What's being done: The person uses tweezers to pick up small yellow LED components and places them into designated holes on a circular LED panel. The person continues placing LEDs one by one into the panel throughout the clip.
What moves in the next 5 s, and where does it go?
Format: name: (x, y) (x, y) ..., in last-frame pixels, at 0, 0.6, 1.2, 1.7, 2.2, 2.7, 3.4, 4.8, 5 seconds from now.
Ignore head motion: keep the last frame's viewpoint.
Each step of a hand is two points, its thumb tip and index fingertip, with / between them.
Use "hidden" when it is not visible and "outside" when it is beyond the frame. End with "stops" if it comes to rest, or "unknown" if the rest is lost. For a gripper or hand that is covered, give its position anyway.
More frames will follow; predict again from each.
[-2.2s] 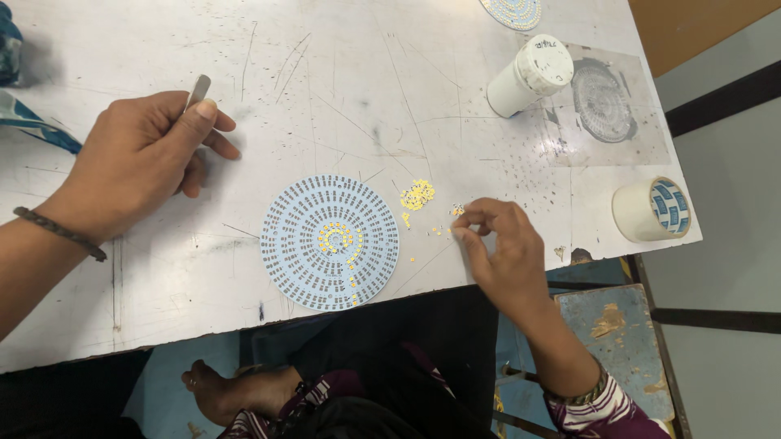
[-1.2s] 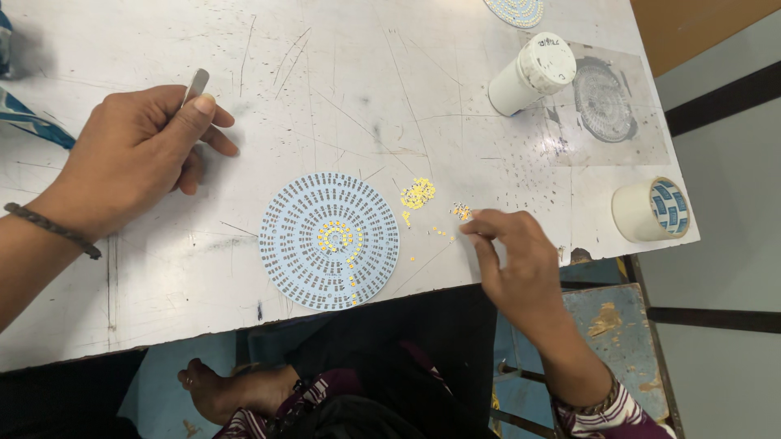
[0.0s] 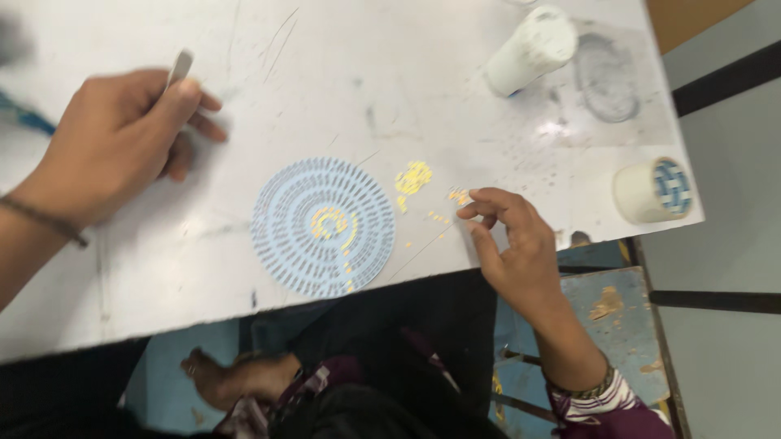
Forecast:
right hand: (471, 220)/(476, 190) (429, 224)/(429, 195) (418, 214)/(426, 205) (465, 202)/(468, 179) (479, 227)/(452, 209) (464, 229)/(439, 208) (443, 225)/(434, 201) (455, 245)/(439, 221) (444, 242)/(427, 205)

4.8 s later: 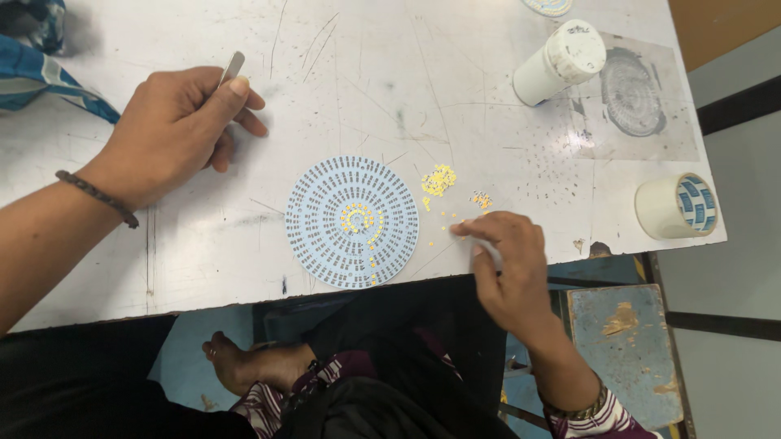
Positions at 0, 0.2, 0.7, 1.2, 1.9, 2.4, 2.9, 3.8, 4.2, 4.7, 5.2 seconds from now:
metal tweezers: (228, 78) (225, 76) (227, 72) (365, 137) (607, 250) (521, 292) (498, 295) (490, 273) (503, 278) (429, 303) (454, 306)
left hand: (241, 85)/(256, 115) (240, 83)/(255, 114) (240, 83)/(255, 114) (263, 70)/(277, 89) (618, 272)/(611, 250) (314, 122)/(307, 127) (309, 147)/(317, 146) (318, 166)/(323, 152) (331, 169)/(335, 150) (336, 175)/(334, 152) (335, 176)/(331, 153)
right hand: (479, 248)/(465, 223) (468, 244)/(455, 206) (477, 260)/(469, 210) (494, 249)/(504, 218) (516, 213)/(535, 183) (490, 278)/(491, 264) (474, 284)/(477, 270) (468, 261)/(473, 247) (475, 261)/(481, 255) (404, 287)/(412, 277) (431, 288)/(436, 280)

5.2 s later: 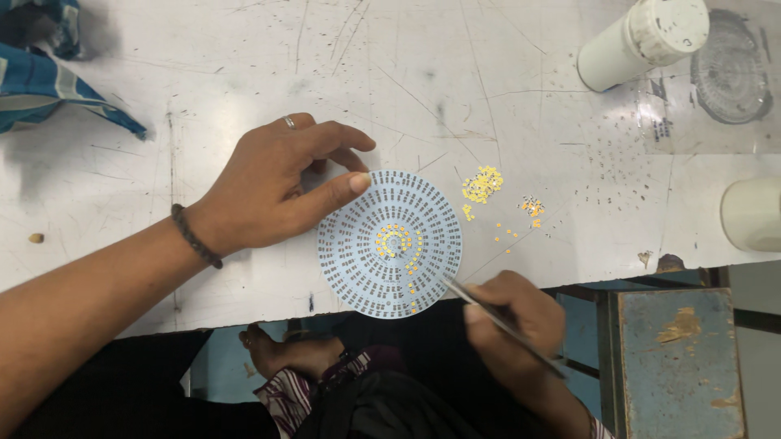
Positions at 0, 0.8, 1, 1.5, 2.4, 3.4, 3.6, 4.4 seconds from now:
metal tweezers: (503, 324) (566, 269) (570, 268) (559, 299) (538, 283) (484, 310) (558, 297) (550, 292)
left hand: (369, 184)/(365, 150) (310, 143)/(321, 139) (294, 130)/(312, 128) (324, 158)/(333, 122) (338, 149)/(343, 126) (362, 184)/(371, 143) stops
right hand: (476, 302)/(482, 292) (570, 260)/(556, 273) (565, 261)/(549, 258) (531, 279)/(533, 275) (514, 263)/(521, 253) (454, 296)/(460, 280) (526, 272)/(531, 263) (521, 271)/(526, 261)

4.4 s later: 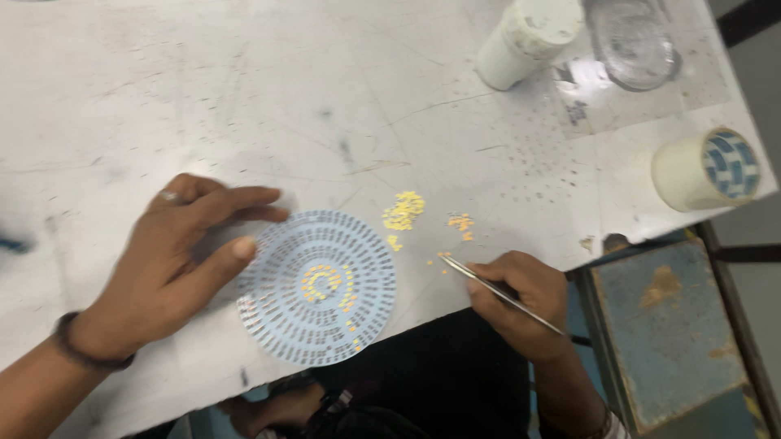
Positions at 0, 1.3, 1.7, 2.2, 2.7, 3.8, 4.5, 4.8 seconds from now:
metal tweezers: (502, 295) (519, 284) (491, 292) (490, 290) (489, 286) (436, 290) (509, 282) (512, 293)
right hand: (469, 280)/(472, 268) (481, 276)/(477, 264) (461, 284)/(463, 271) (458, 288)/(461, 270) (459, 281)/(461, 265) (401, 300)/(400, 281) (474, 282)/(472, 267) (483, 289)/(483, 275)

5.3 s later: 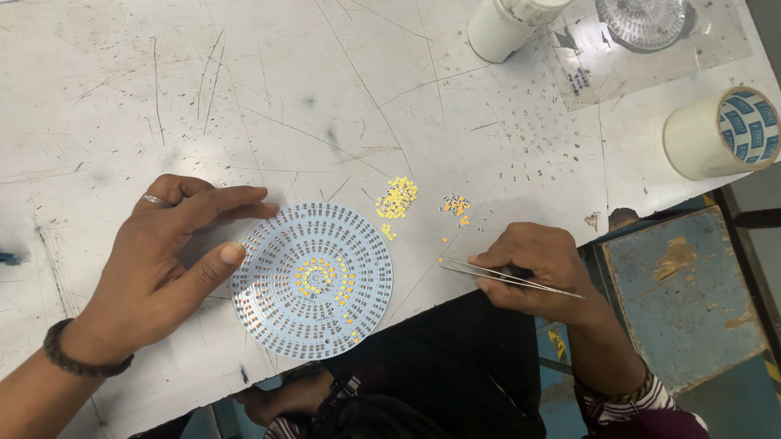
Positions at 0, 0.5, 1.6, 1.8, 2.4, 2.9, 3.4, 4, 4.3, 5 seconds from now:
metal tweezers: (511, 279) (510, 278) (451, 278) (453, 281) (522, 257) (507, 262) (450, 265) (520, 273) (530, 319) (509, 267)
round light-blue LED panel: (312, 280) (312, 280) (335, 290) (336, 290) (336, 290) (336, 290) (336, 290) (336, 290) (332, 291) (328, 285)
left hand: (249, 250)/(259, 195) (249, 252)/(259, 197) (299, 252)/(308, 199) (298, 253)/(307, 200) (289, 255)/(303, 195) (293, 266)/(310, 202) (298, 265)/(315, 204) (287, 267)/(301, 204) (272, 277)/(283, 211) (238, 289)/(246, 216)
right hand: (479, 281)/(480, 265) (477, 278)/(479, 261) (425, 292)/(416, 278) (424, 297)/(415, 280) (492, 260)/(487, 246) (477, 271)/(470, 258) (431, 284)/(414, 269) (493, 273)/(481, 258) (523, 320)/(497, 313) (474, 260)/(471, 243)

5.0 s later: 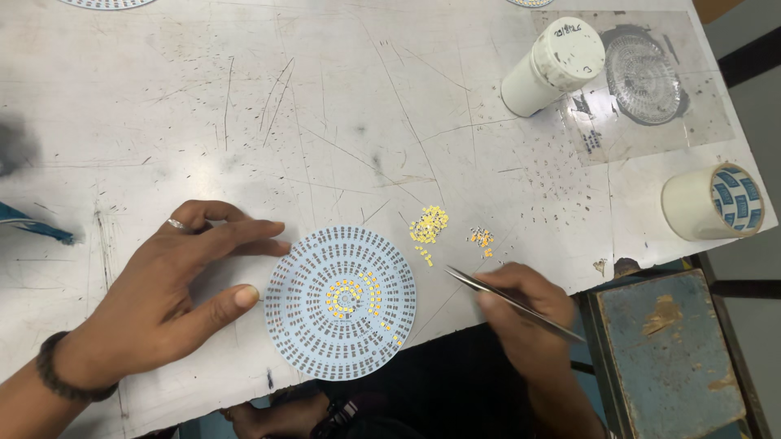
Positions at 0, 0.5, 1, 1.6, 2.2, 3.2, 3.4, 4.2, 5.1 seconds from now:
metal tweezers: (515, 305) (482, 301) (454, 360) (443, 368) (440, 376) (479, 302) (482, 305) (480, 301) (457, 356)
right hand: (483, 295)/(480, 278) (451, 285)/(456, 270) (420, 351)/(423, 336) (412, 355)/(418, 342) (410, 357)/(419, 345) (448, 289)/(453, 274) (449, 295)/(453, 279) (450, 294)/(452, 274) (425, 345)/(428, 329)

